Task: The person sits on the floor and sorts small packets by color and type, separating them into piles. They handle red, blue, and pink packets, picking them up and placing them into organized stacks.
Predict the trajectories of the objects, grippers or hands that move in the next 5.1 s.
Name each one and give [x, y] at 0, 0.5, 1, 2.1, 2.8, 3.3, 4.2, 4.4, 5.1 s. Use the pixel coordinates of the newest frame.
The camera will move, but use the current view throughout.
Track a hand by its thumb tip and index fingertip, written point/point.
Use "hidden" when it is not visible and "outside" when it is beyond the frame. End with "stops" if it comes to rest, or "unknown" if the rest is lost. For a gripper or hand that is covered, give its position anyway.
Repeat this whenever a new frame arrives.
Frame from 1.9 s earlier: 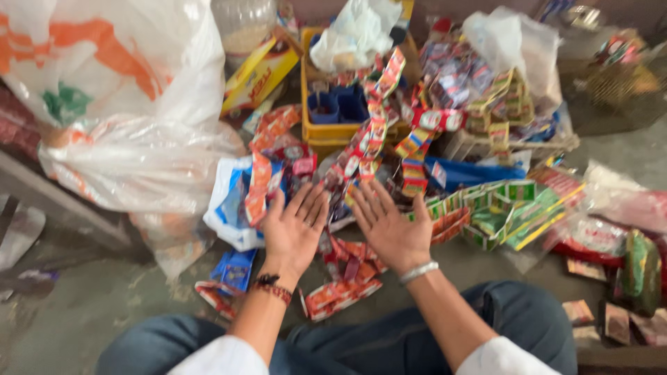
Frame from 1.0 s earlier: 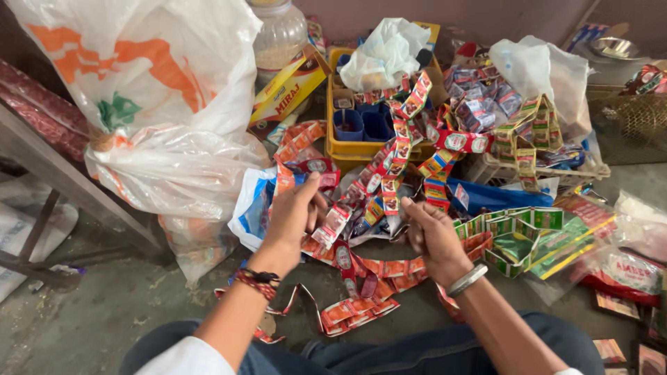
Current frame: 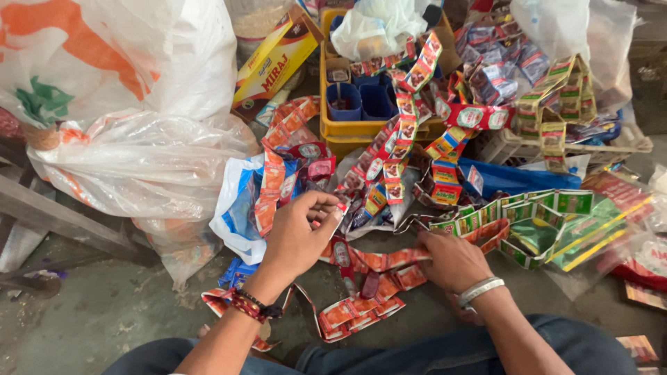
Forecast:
long orange sachet strip: [396, 259] [396, 241] [360, 234] [204, 7] [343, 165] [329, 101] [321, 169] [366, 158] [295, 208]
pink and white sachet strip: [356, 179] hidden hidden [299, 257] stops
left hand: [339, 214]/[335, 204] [383, 238]/[347, 175] [233, 114]/[313, 138] [229, 81]/[296, 94] [152, 24]/[179, 29] outside outside/[347, 33] [367, 26]/[419, 45] [220, 42]/[245, 77]
right hand: [421, 262]/[419, 241] [369, 195]/[374, 163] [326, 207]/[313, 165] outside [459, 212]/[460, 199] [403, 174]/[432, 178] [386, 225]/[374, 178] [369, 152]/[355, 175] [303, 146]/[295, 185]

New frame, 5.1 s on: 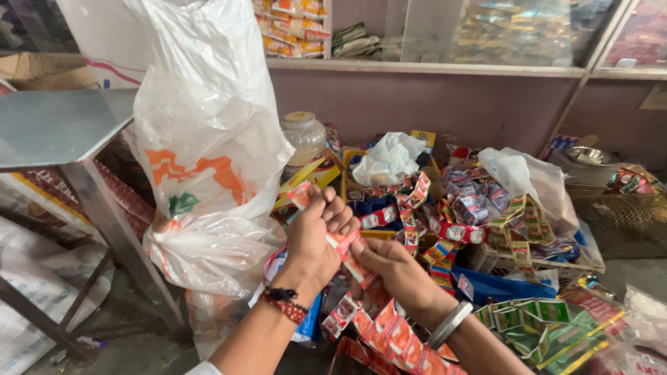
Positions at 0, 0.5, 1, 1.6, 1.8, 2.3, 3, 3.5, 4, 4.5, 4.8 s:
long orange sachet strip: [360, 273] [372, 314] [368, 311] [352, 336] [334, 337] [332, 327] [322, 313] [328, 335] [327, 308] [319, 312] [319, 318]
stack of orange sachets: hidden [331, 228] [324, 225] [282, 239] [265, 244] [272, 244] [267, 242] [231, 247] [250, 241] [258, 241] [251, 244]
left hand: [317, 183]/[328, 201] [356, 226]/[343, 248] [336, 217]/[348, 222] [294, 232]/[305, 239] [278, 234]/[286, 246] [292, 248]/[287, 245] [271, 235]/[296, 243] [237, 230]/[251, 245] [277, 233]/[288, 239] [261, 233]/[285, 242] [258, 234]/[269, 246]
right hand: [359, 241]/[350, 265] [368, 227]/[349, 232] [349, 258]/[340, 282] [320, 275]/[316, 302] [308, 275]/[309, 301] [319, 257]/[308, 262] [298, 267]/[294, 293] [299, 274]/[296, 297] [299, 264]/[295, 289] [291, 269]/[287, 289] [292, 275]/[294, 301]

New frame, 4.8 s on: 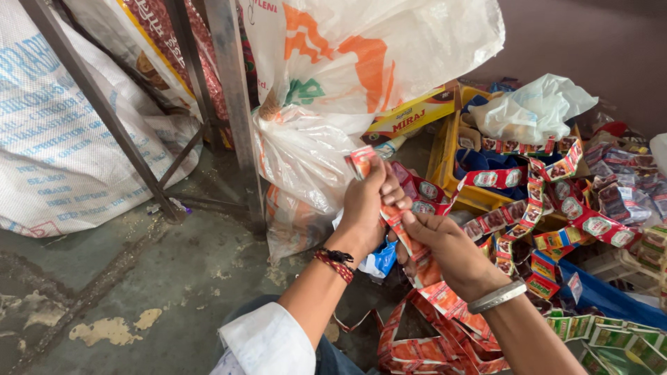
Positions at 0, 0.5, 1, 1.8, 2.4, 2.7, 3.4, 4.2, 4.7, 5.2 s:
long orange sachet strip: [425, 269] [439, 263] [430, 264] [430, 258] [416, 258] [411, 269] [430, 266] [411, 264] [410, 273] [348, 253]
stack of orange sachets: [364, 164] [385, 166] [391, 164] [402, 175] [357, 158] [345, 165] [403, 178] [353, 161] [367, 156] [282, 133]
left hand: [375, 154]/[384, 172] [401, 172]/[394, 172] [404, 165]/[412, 175] [426, 183]/[411, 162] [368, 149]/[383, 164] [354, 152]/[365, 170] [432, 180]/[422, 181] [359, 151]/[371, 169] [392, 161]/[382, 174] [302, 139]/[312, 143]
right hand: [406, 213]/[400, 241] [439, 187]/[419, 203] [412, 203]/[396, 225] [430, 175]/[415, 183] [399, 205]/[388, 230] [395, 207]/[385, 233] [431, 180]/[414, 187] [398, 204]/[390, 231] [418, 185]/[402, 198] [325, 183]/[316, 228]

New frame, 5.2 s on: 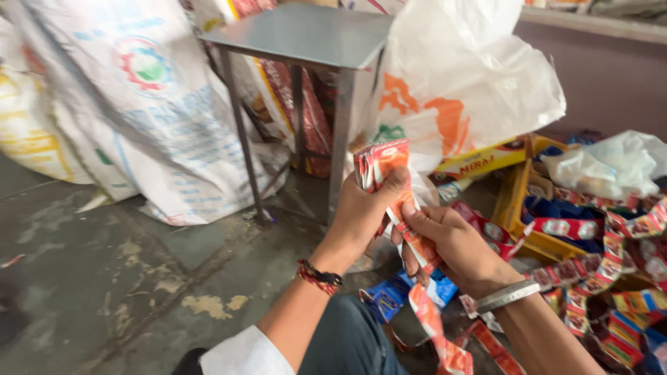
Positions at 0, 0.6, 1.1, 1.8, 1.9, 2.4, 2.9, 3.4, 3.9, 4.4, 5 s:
long orange sachet strip: [422, 260] [353, 298] [351, 250] [349, 278] [360, 297] [374, 262] [366, 264] [381, 273] [391, 272] [417, 281] [436, 279]
stack of orange sachets: [380, 165] [201, 158] [205, 142] [243, 150] [217, 152] [273, 143] [290, 159] [344, 186] [332, 161] [297, 158] [392, 182]
left hand: [397, 170]/[400, 174] [200, 121]/[231, 156] [258, 128]/[275, 133] [257, 130]/[278, 162] [222, 116]/[246, 141] [304, 136]/[309, 144] [296, 144]/[316, 163] [363, 189]/[362, 198] [349, 156]/[361, 161] [324, 147]/[327, 166] [417, 183]/[420, 189]
right hand: [409, 204]/[397, 239] [327, 205]/[314, 243] [331, 188]/[320, 221] [331, 210]/[319, 248] [343, 198]/[332, 231] [341, 180]/[329, 216] [340, 202]/[329, 232] [377, 185]/[360, 198] [367, 205]/[351, 235] [404, 199]/[385, 222] [421, 220]/[409, 248]

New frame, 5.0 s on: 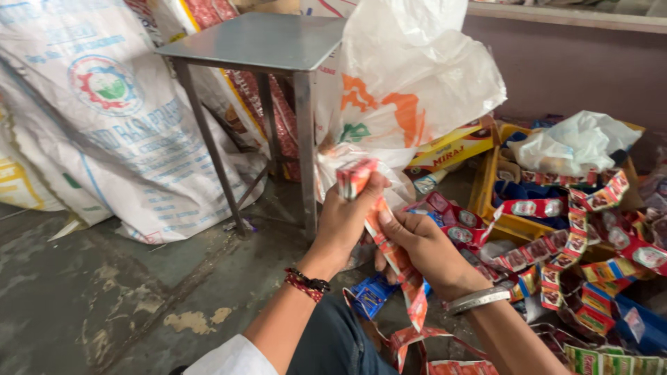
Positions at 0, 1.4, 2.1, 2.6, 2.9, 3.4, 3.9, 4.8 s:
long orange sachet strip: [404, 269] [416, 246] [413, 254] [429, 266] [428, 262] hidden hidden hidden
stack of orange sachets: [356, 179] [340, 161] [337, 158] [327, 147] [400, 170] [385, 185] [425, 201] [429, 196]
shorter orange sachet strip: hidden hidden hidden hidden hidden [488, 356] [478, 351] [508, 289]
left hand: [379, 177]/[384, 184] [372, 154]/[372, 162] [352, 144]/[367, 165] [353, 139]/[353, 155] [424, 176]/[423, 171] [409, 182]/[403, 204] [446, 203]/[437, 215] [473, 195]/[464, 206]
right hand: [384, 212]/[376, 242] [405, 200]/[397, 232] [393, 203]/[378, 237] [426, 193]/[406, 214] [436, 187]/[416, 198] [444, 218]/[433, 226] [480, 335]/[482, 326] [484, 260]/[490, 249]

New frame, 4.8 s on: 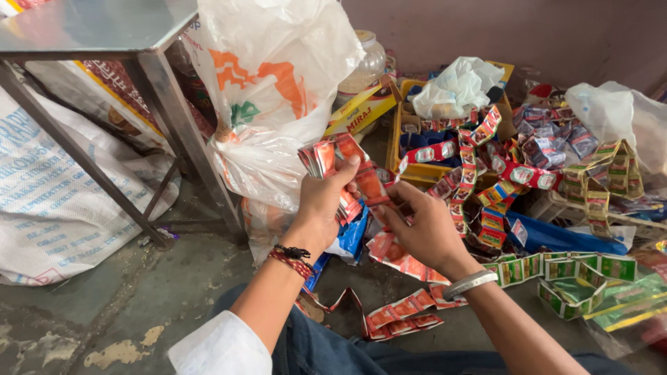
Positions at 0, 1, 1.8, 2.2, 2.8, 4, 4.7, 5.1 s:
stack of orange sachets: [321, 164] [352, 172] [304, 155] [389, 218] [361, 209] [334, 157] [324, 157] [324, 158]
shorter orange sachet strip: [388, 234] [382, 241] [396, 232] [436, 190] [462, 267] [389, 236] [412, 230] [390, 199]
left hand: [358, 155]/[356, 166] [374, 172]/[374, 168] [320, 131]/[327, 157] [415, 241]/[413, 205] [385, 217]/[384, 206] [360, 151]/[369, 158] [355, 165]/[353, 165] [353, 153]/[352, 156]
right hand: [380, 212]/[386, 201] [374, 206]/[365, 224] [390, 191]/[380, 211] [467, 162]/[446, 166] [426, 178]/[426, 168] [370, 205]/[361, 227] [411, 182]/[396, 199] [394, 194]/[382, 212]

